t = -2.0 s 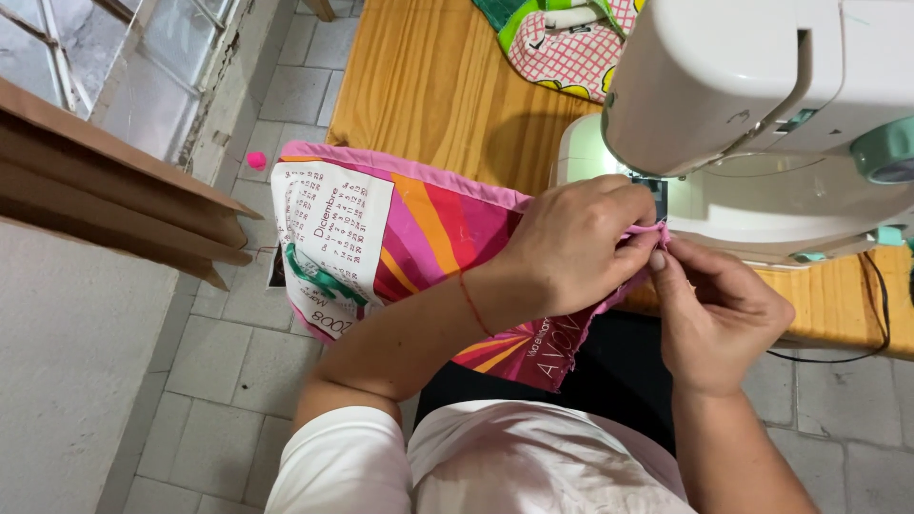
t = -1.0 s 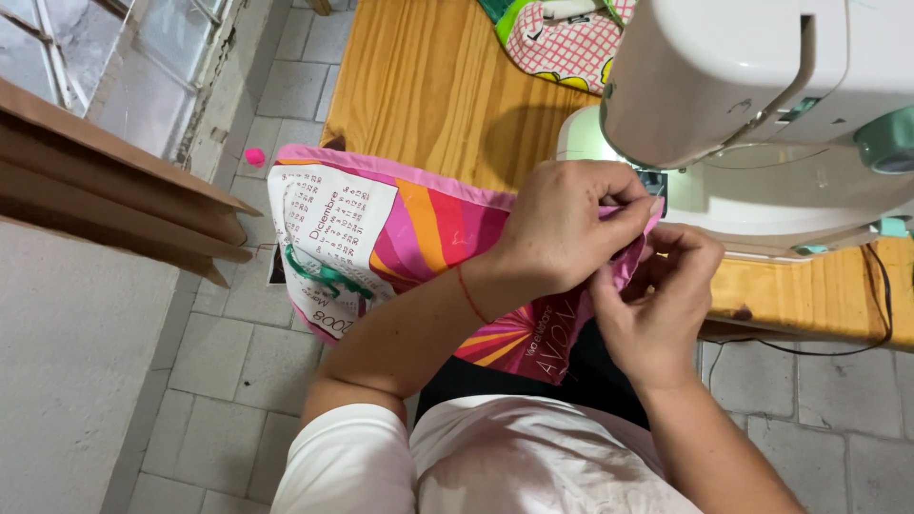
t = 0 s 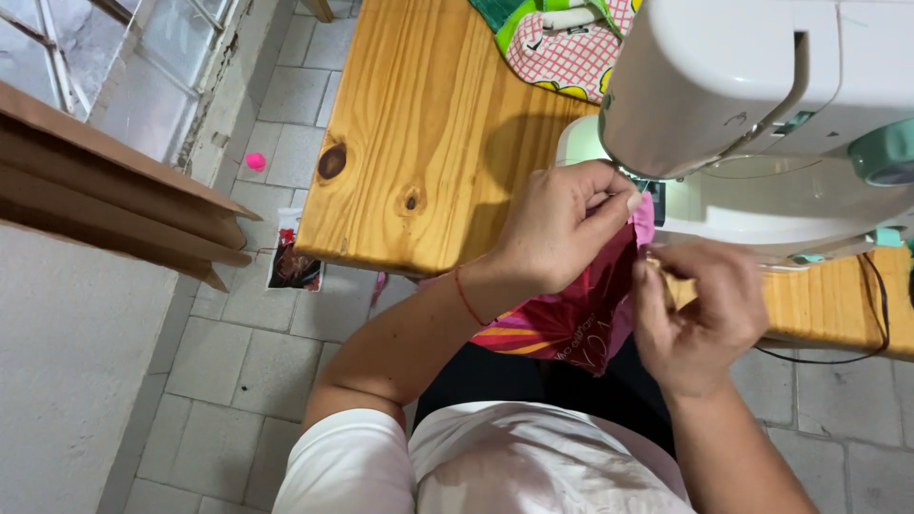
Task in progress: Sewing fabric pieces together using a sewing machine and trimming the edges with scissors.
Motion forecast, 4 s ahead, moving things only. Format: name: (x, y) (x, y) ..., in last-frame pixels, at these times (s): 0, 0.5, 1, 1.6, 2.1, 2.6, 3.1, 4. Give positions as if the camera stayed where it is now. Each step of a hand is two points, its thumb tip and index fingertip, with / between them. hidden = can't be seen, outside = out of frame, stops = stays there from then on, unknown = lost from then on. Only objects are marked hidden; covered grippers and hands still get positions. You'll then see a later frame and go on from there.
left hand: (632, 197)/(629, 213) (639, 220)/(650, 214) (644, 221)/(646, 216) (637, 211)/(645, 209) (642, 207)/(643, 211) (641, 204)/(647, 218) (647, 211)/(637, 230) (634, 193)/(609, 217)
right hand: (642, 259)/(649, 251) (663, 227)/(660, 227) (663, 226)/(665, 228) (651, 224)/(653, 223) (637, 229)/(636, 220) (646, 218)/(650, 206) (640, 217)/(647, 209) (648, 205)/(641, 213)

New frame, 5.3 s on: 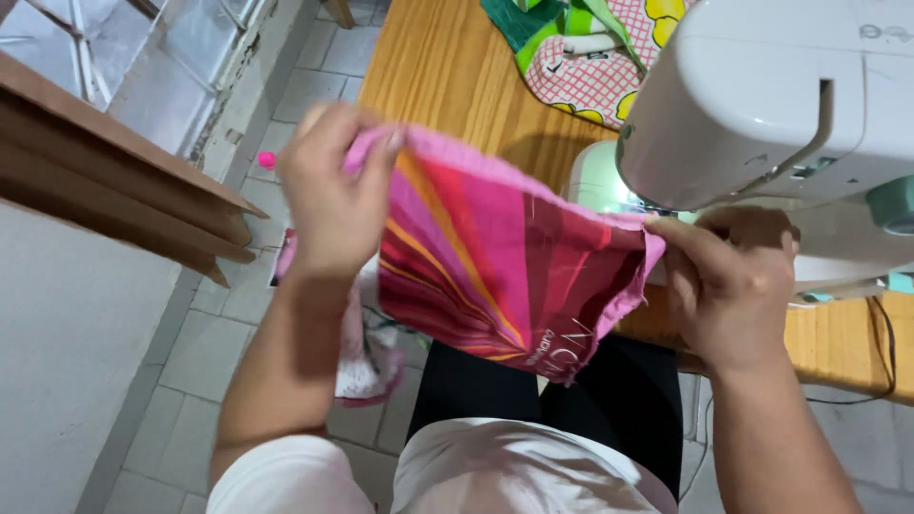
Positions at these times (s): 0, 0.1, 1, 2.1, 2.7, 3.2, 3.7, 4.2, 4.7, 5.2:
pink striped calendar fabric with pink edging: (450, 254) (449, 237) (474, 248) stops
left hand: (401, 130)/(394, 148) (424, 103)/(427, 106) (644, 316)/(655, 222) (650, 300)/(654, 220) (656, 298)/(656, 217) (652, 298)/(655, 218) (649, 300)/(651, 217) (642, 305)/(651, 218) (638, 313)/(646, 217) (636, 319)/(648, 217)
right hand: (671, 241)/(655, 221) (684, 237)/(654, 217) (690, 233)/(678, 214) (712, 249)/(666, 217) (778, 184)/(782, 149) (773, 172)/(782, 160) (757, 173)/(763, 188) (730, 230)/(721, 237) (711, 245)/(659, 218) (709, 246)/(660, 232)

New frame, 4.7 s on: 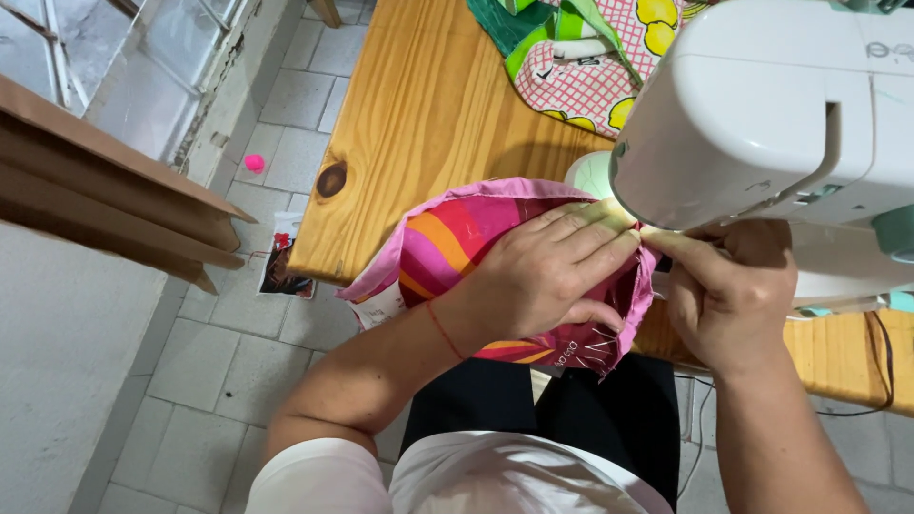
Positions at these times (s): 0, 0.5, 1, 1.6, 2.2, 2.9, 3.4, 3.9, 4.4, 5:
pink striped calendar fabric with pink edging: (466, 260) (463, 261) (461, 262) (461, 260) (457, 243) (457, 243) (460, 245) stops
left hand: (630, 331)/(637, 233) (628, 335)/(638, 232) (631, 327)/(639, 229) (629, 323)/(639, 228) (600, 314)/(643, 234) (586, 325)/(640, 232) (594, 316)/(642, 230) (606, 316)/(644, 235) (601, 330)/(647, 230) (607, 333)/(657, 232)
right hand: (702, 258)/(650, 231) (700, 259)/(651, 246) (699, 250)/(645, 251) (704, 255)/(649, 248) (699, 267)/(646, 251) (710, 265)/(650, 250) (706, 254)/(654, 243) (750, 192)/(748, 188) (819, 172)/(814, 169) (828, 273)/(819, 264)

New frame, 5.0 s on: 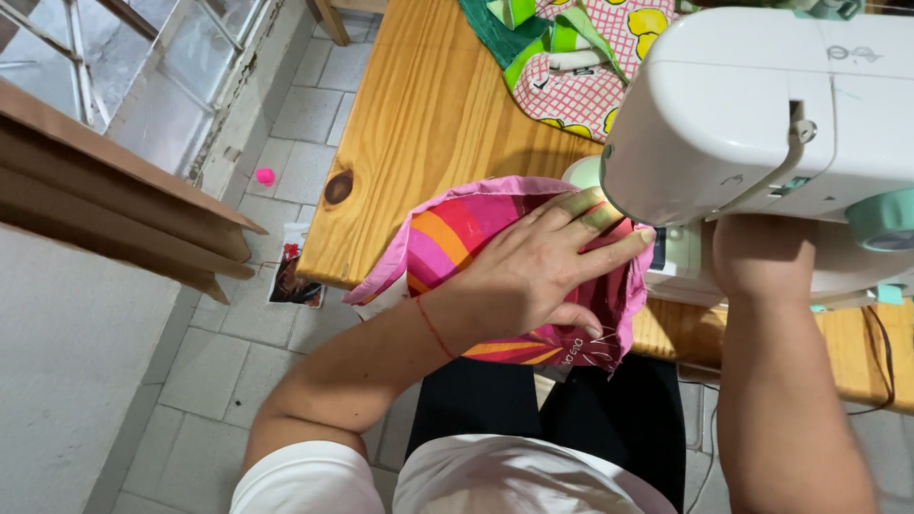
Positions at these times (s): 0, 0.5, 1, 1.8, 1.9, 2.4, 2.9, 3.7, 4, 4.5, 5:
right hand: (824, 277)/(816, 268) (863, 331)/(847, 314) (897, 377)/(869, 348) outside/(899, 388) outside/(903, 393) outside (723, 223)/(711, 216) (709, 208)/(740, 186) (721, 204)/(740, 195) (724, 229)/(722, 243) (675, 255)/(642, 246)

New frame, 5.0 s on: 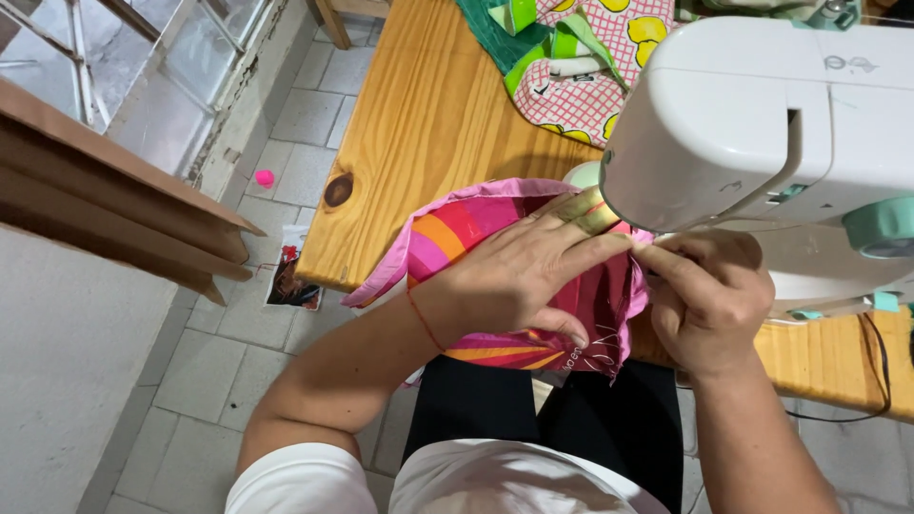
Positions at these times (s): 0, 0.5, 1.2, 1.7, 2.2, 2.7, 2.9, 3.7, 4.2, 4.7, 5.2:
pink striped calendar fabric with pink edging: (460, 248) (459, 249) (460, 249) (460, 261) (465, 261) (465, 256) (468, 256) (476, 254) (477, 252) (475, 251) (496, 286)
left hand: (589, 345)/(634, 233) (590, 342)/(636, 236) (597, 329)/(640, 235) (587, 337)/(619, 269) (590, 345)/(626, 279) (588, 340)/(629, 285) (590, 341)/(627, 272) (601, 343)/(639, 269) (600, 331)/(630, 281) (597, 324)/(611, 256) (592, 337)/(640, 247)
right hand: (672, 255)/(639, 245) (664, 257)/(638, 257) (668, 256)/(639, 256) (642, 304)/(663, 291) (648, 302)/(655, 304) (646, 305)/(649, 289) (654, 299)/(650, 289) (672, 291)/(665, 277) (648, 304)/(636, 286) (659, 315)/(637, 295) (637, 324)/(642, 289)

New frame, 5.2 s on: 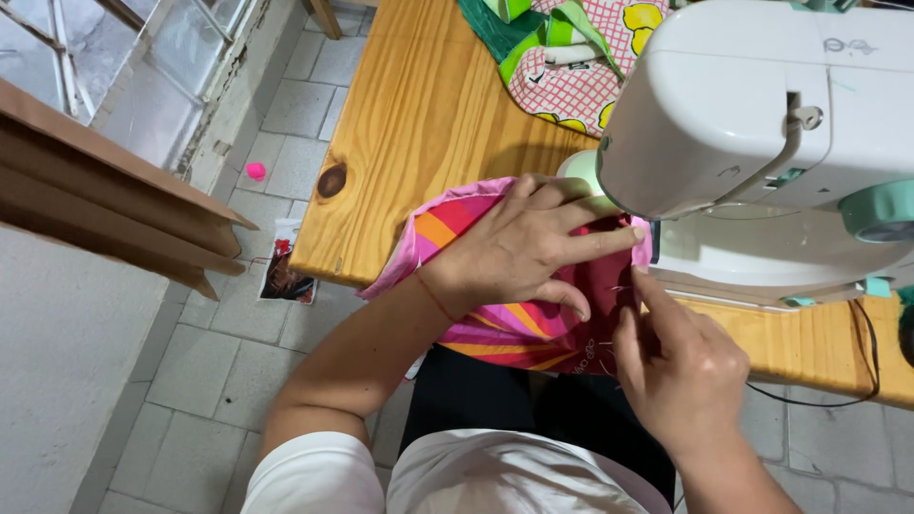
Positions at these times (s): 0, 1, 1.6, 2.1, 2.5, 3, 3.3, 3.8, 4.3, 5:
pink striped calendar fabric with pink edging: (493, 274) (495, 275) (490, 278) (493, 276) (492, 274) (517, 279) (497, 285) (455, 274) (449, 265) (456, 269)
left hand: (588, 323)/(636, 233) (576, 324)/(624, 238) (576, 322)/(632, 232) (580, 315)/(630, 229) (579, 310)/(632, 224) (496, 246)/(486, 172) (356, 300)/(353, 303) (410, 167)/(432, 123) (601, 326)/(625, 276) (604, 314)/(621, 318)
right hand: (633, 310)/(639, 275) (655, 256)/(637, 240) (651, 264)/(639, 252) (661, 257)/(638, 250) (668, 255)/(639, 244) (657, 291)/(646, 278) (629, 312)/(648, 316) (611, 304)/(651, 300) (629, 319)/(629, 315) (644, 339)/(635, 335)

